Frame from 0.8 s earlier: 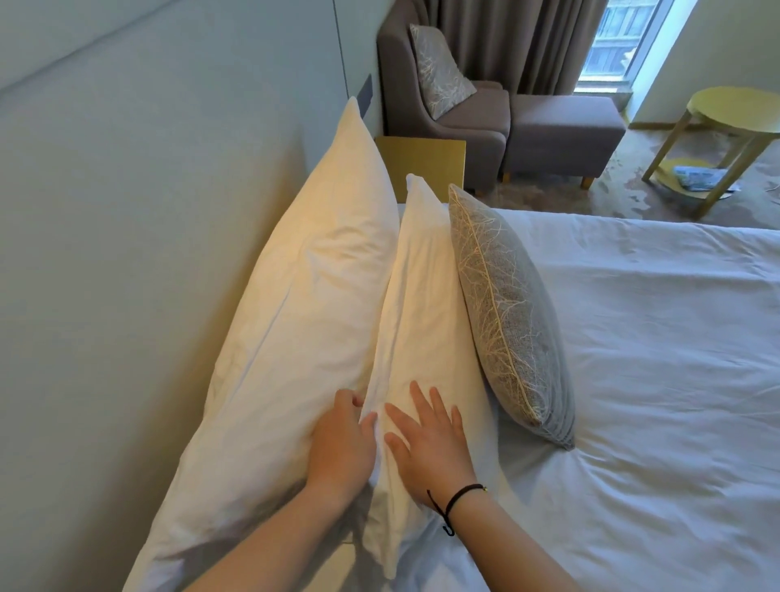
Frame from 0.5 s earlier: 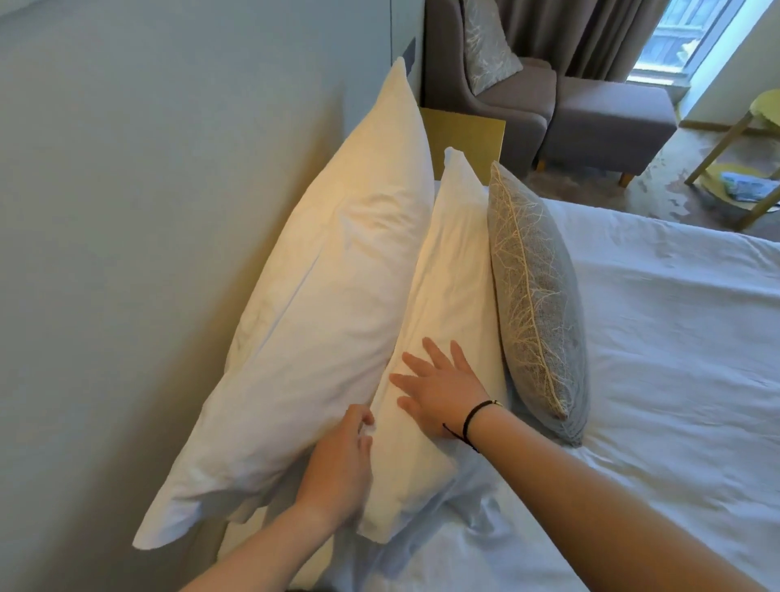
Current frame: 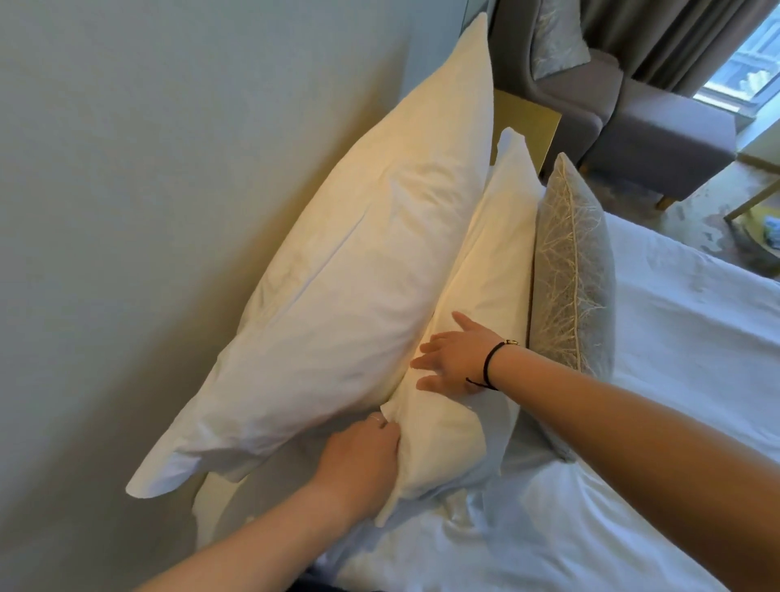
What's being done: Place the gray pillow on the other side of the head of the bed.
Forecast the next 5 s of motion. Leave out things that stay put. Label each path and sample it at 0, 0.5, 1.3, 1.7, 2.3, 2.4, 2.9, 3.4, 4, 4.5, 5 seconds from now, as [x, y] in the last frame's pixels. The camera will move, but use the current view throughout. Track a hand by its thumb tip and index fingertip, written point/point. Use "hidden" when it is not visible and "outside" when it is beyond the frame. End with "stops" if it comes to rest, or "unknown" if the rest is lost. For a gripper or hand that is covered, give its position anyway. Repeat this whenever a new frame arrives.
smaller white pillow: [478, 311] [479, 304] [481, 282] [484, 294] [505, 300] [511, 297] [512, 308] [520, 330] [507, 337] [522, 329] [519, 326]
left hand: [399, 444]/[402, 442] [424, 379]/[446, 360] [424, 373]/[434, 365] [450, 403]/[416, 418] [477, 397]/[456, 408] [482, 410]/[456, 410] [447, 381]/[439, 366] [419, 411]/[429, 400] [398, 435]/[394, 441] [472, 318]/[476, 300] [478, 278]/[473, 285]
right hand: [417, 380]/[411, 360] [473, 259]/[467, 259] [486, 219]/[484, 218] [480, 260]/[483, 265] [494, 251]/[504, 253] [503, 250]/[507, 253] [484, 330]/[492, 297] [444, 398]/[485, 356] [432, 408]/[482, 357] [585, 389]/[606, 395] [569, 402]/[579, 406]

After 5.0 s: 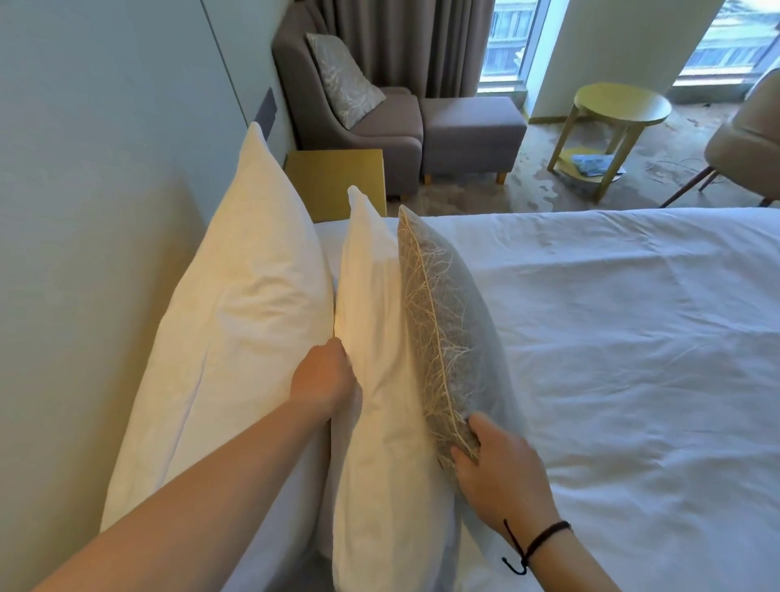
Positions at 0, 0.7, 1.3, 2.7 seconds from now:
gray leaf-patterned pillow: [453, 342] [445, 363] [404, 350] [418, 386]
smaller white pillow: [380, 397] [344, 333] [344, 333] [316, 549]
left hand: [339, 356]/[339, 364] [420, 370]/[394, 401] [376, 346]/[352, 377] outside
right hand: [455, 443]/[464, 443] [468, 349]/[484, 341] [415, 343]/[423, 340] [379, 471]/[416, 404]

